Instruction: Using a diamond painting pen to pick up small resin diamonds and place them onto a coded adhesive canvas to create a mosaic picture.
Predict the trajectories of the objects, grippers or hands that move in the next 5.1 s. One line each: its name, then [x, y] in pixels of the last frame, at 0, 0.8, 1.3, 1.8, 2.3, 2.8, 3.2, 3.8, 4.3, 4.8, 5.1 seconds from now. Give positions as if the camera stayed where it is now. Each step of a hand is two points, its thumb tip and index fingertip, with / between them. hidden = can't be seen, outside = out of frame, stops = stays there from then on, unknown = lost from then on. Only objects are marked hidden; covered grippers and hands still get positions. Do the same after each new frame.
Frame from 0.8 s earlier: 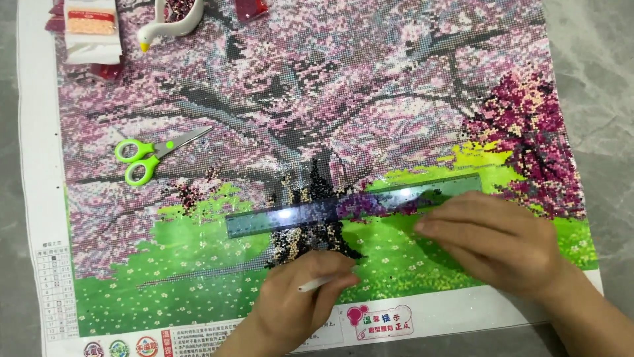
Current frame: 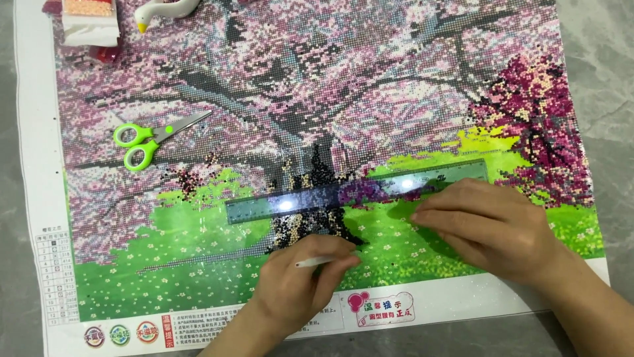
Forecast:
white diamond painting pen: [323, 260] [329, 260] [303, 248] [303, 247] [301, 245] [303, 259] [308, 266] [308, 272] [312, 271] [343, 279] [360, 280]
left hand: [356, 261]/[345, 250] [361, 259]/[349, 249] [336, 245]/[328, 241] [335, 245]/[327, 242] [334, 246]/[324, 239] [333, 269]/[318, 256] [340, 273]/[328, 262] [342, 279]/[337, 279] [347, 282]/[336, 270] [375, 278]/[373, 280] [383, 279]/[385, 267]
right hand: [427, 224]/[415, 215] [395, 242]/[383, 239] [393, 242]/[368, 236] [390, 248]/[367, 238] [390, 244]/[361, 236] [392, 285]/[380, 217] [388, 287]/[376, 224] [388, 274]/[369, 235] [390, 273]/[372, 236] [428, 204]/[431, 159] [422, 208]/[428, 164]

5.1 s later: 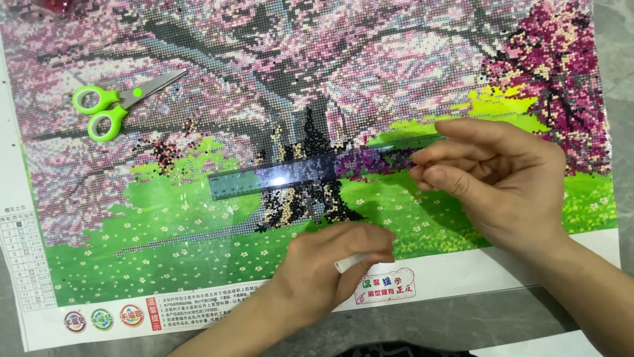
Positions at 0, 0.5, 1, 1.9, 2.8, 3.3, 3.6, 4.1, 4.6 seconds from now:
white diamond painting pen: [361, 258] [352, 243] [326, 219] [300, 186] [286, 162] [284, 159] stops
transparent blue ruler: [349, 164] [349, 164] [355, 161] [324, 201] stops
left hand: [386, 256]/[388, 244] [386, 254]/[384, 239] [343, 228]/[340, 217] [344, 186]/[337, 173] [325, 164]/[315, 157] [322, 162]/[314, 151] stops
right hand: [430, 178]/[438, 128] [432, 172]/[437, 133] [417, 164]/[399, 164] [416, 220]/[385, 220] [409, 180]/[378, 170] [408, 177]/[362, 171] [405, 181]/[365, 174] stops

